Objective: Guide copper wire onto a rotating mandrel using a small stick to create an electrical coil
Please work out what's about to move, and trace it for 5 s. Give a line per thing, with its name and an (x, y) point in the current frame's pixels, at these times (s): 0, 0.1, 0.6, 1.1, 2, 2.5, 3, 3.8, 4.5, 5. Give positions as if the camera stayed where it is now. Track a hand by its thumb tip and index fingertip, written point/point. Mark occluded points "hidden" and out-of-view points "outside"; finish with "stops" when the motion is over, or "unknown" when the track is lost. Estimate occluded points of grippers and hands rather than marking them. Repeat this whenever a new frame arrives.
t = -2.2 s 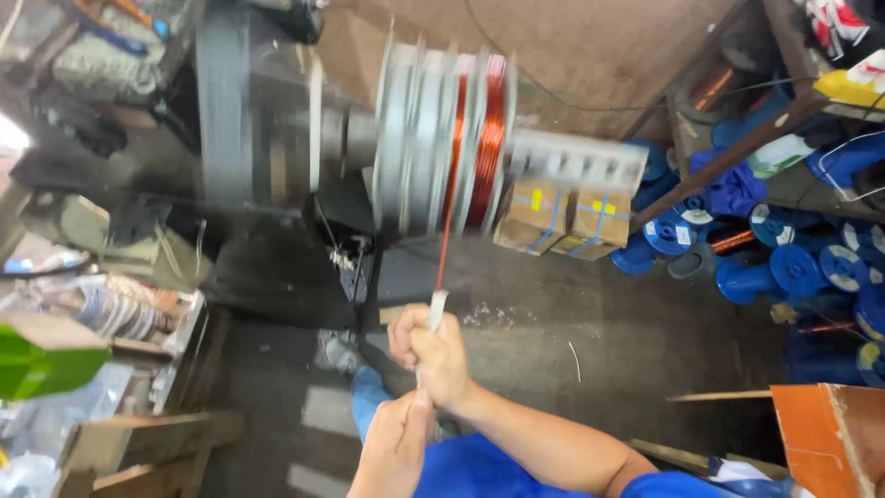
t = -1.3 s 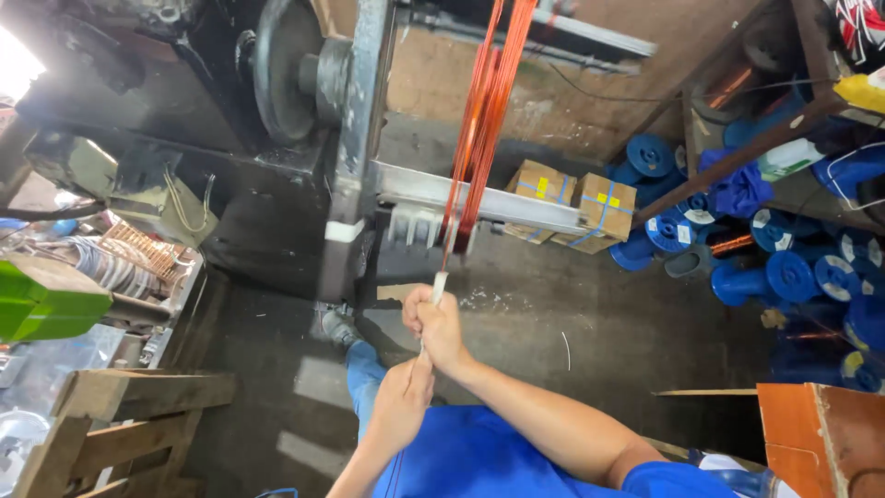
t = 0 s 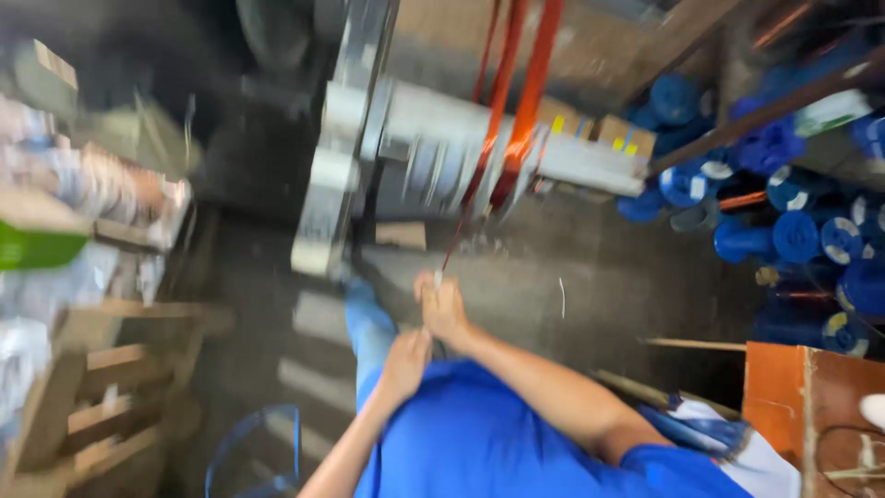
small white guide stick: (437, 284) (441, 288) (458, 254) (454, 241) (447, 253) (441, 244) (410, 254) (413, 261) (379, 241) (377, 256)
copper wire: (451, 249) (454, 255) (473, 203) (473, 187) (463, 207) (457, 201) (430, 187) (439, 188) hidden hidden
left hand: (429, 342)/(429, 356) (430, 330)/(429, 359) (440, 317)/(434, 353) (432, 317)/(421, 355) (432, 318)/(422, 353) (421, 304)/(421, 333) (406, 304)/(400, 335) (403, 308)/(384, 341) (373, 290)/(358, 321) (369, 300)/(346, 334)
right hand: (426, 288)/(418, 303) (430, 282)/(421, 298) (433, 269)/(429, 282) (426, 268)/(424, 281) (426, 272)/(424, 285) (424, 258)/(418, 270) (428, 347)/(422, 354) outside (482, 438)/(455, 431) (545, 470)/(526, 442)

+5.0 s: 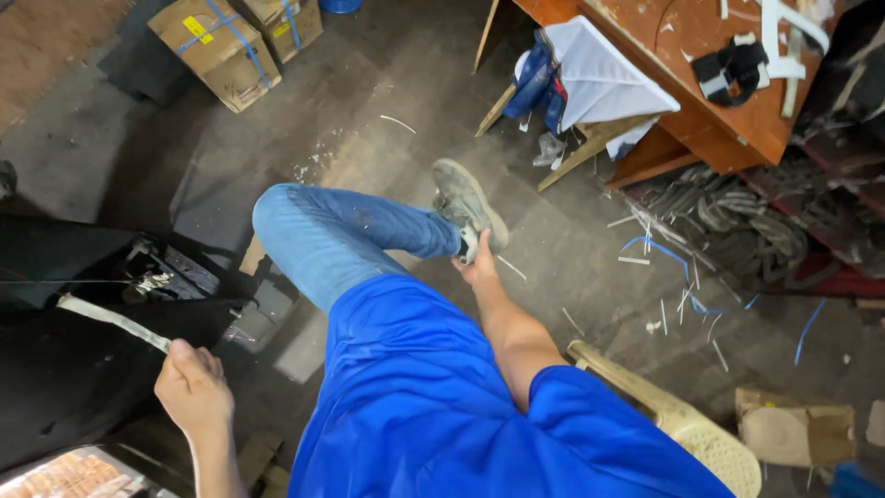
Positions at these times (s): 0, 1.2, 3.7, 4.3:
small white guide stick: (118, 321) (200, 282) (162, 246) (168, 238)
copper wire: hidden (80, 205) (89, 196) (107, 191)
left hand: (174, 343)/(200, 377) (242, 305)/(268, 324) (257, 299)/(266, 284) (243, 287)/(256, 290)
right hand: (489, 226)/(466, 229) (428, 233)/(446, 235) (85, 219)/(147, 248) (145, 244)/(169, 271)

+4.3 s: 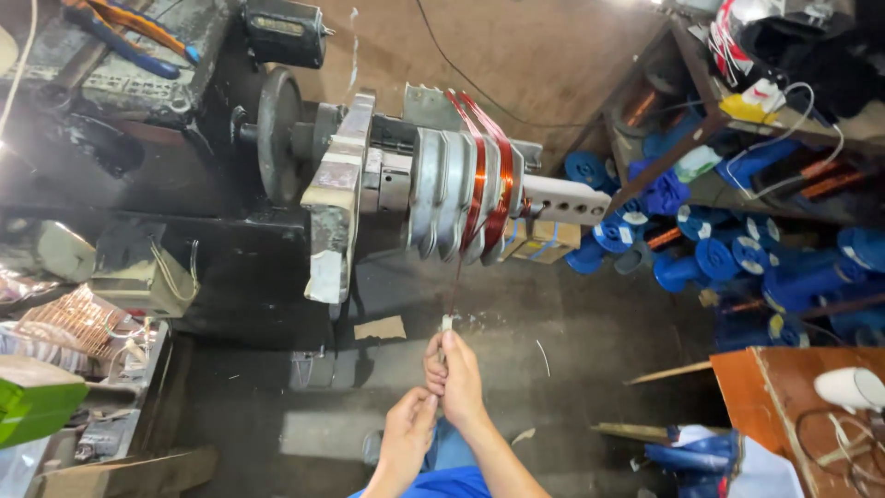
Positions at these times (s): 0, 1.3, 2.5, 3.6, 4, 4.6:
small white guide stick: (447, 335) (446, 374) (436, 386) (443, 294) (444, 290) (449, 298)
copper wire: (455, 288) (454, 294) (446, 317) (454, 244) (452, 241) (457, 249)
left hand: (435, 397)/(438, 408) (445, 420)/(454, 419) (434, 419)/(433, 444) (444, 345)/(453, 363) (442, 339)/(453, 355) (446, 349)/(457, 368)
right hand: (446, 332)/(433, 353) (436, 352)/(415, 347) (430, 389)/(425, 400) (432, 304)/(432, 312) (435, 300)/(432, 305) (439, 310)/(438, 318)

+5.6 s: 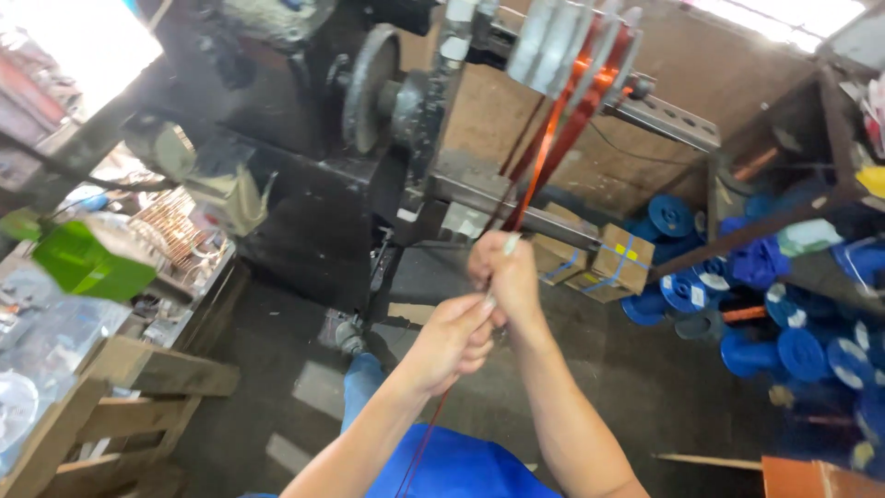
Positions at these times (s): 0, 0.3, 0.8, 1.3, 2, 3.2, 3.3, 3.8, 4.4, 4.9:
small white guide stick: (506, 255) (477, 308) (463, 318) (470, 318) (457, 344) (467, 331) (477, 326) (474, 326) (479, 316) (471, 319)
copper wire: (526, 205) (493, 268) (476, 287) (497, 260) (476, 306) (484, 299) (502, 275) (500, 275) (495, 276) (483, 288)
left hand: (492, 305)/(500, 320) (462, 356)/(466, 378) (447, 355)/(447, 374) (453, 357)/(451, 377) (442, 376)/(440, 392) (449, 362)/(448, 381) stops
right hand: (479, 256)/(480, 267) (457, 319)/(457, 326) (450, 323)/(441, 331) (455, 321)/(448, 329) (446, 342)/(439, 351) (455, 333)/(447, 339) (458, 326)/(450, 333) stops

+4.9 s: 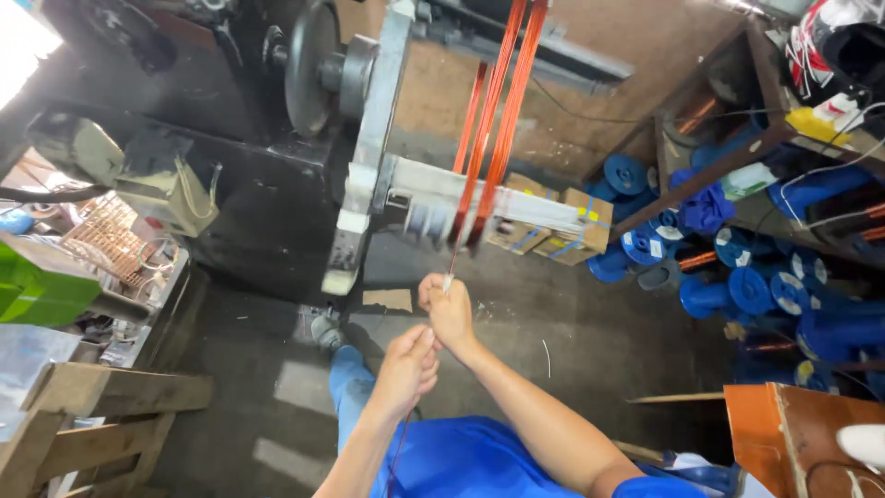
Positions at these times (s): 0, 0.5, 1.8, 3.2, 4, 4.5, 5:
small white guide stick: (445, 288) (436, 292) (433, 296) (457, 302) (447, 297) (450, 306) (452, 298)
copper wire: (454, 256) (447, 264) (443, 269) (473, 247) (458, 263) (461, 258) (463, 249)
left hand: (432, 330)/(435, 348) (428, 331)/(436, 341) (423, 331)/(431, 340) (445, 356)/(448, 382) (431, 338)/(436, 359) (434, 351)/(437, 372) (435, 345)/(439, 369)
right hand: (430, 297)/(424, 306) (429, 295)/(422, 309) (426, 296)/(419, 308) (431, 312)/(433, 325) (427, 298)/(422, 310) (426, 313)/(425, 323) (423, 309)/(428, 316)

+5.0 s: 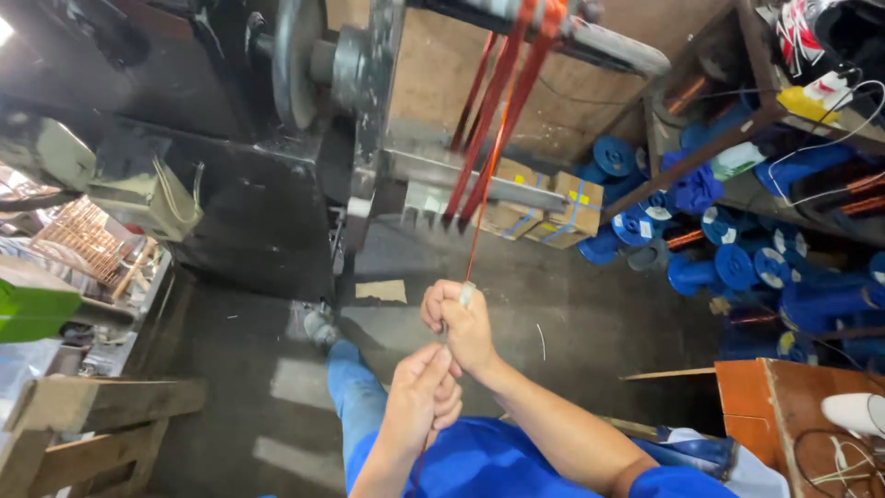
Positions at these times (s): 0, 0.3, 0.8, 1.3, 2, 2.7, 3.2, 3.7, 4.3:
small white guide stick: (463, 300) (468, 297) (457, 283) (447, 289) (453, 280) (467, 274) (456, 291) (469, 314) (470, 292)
copper wire: (473, 249) (481, 242) (472, 234) (460, 255) (462, 249) (479, 226) (465, 251) (484, 245) (483, 231)
left hand: (448, 349)/(453, 373) (449, 351)/(458, 378) (442, 329)/(446, 351) (437, 329)/(441, 345) (443, 324)/(445, 344) (452, 321)/(455, 347) (447, 337)/(449, 359) (454, 372)/(462, 399) (452, 343)/(459, 370)
right hand: (434, 313)/(440, 321) (430, 306)/(439, 325) (438, 291)/(432, 303) (435, 293)/(431, 305) (436, 294)/(436, 305) (445, 286)/(446, 297) (438, 307)/(441, 315) (434, 335)/(446, 344) (436, 307)/(444, 315)

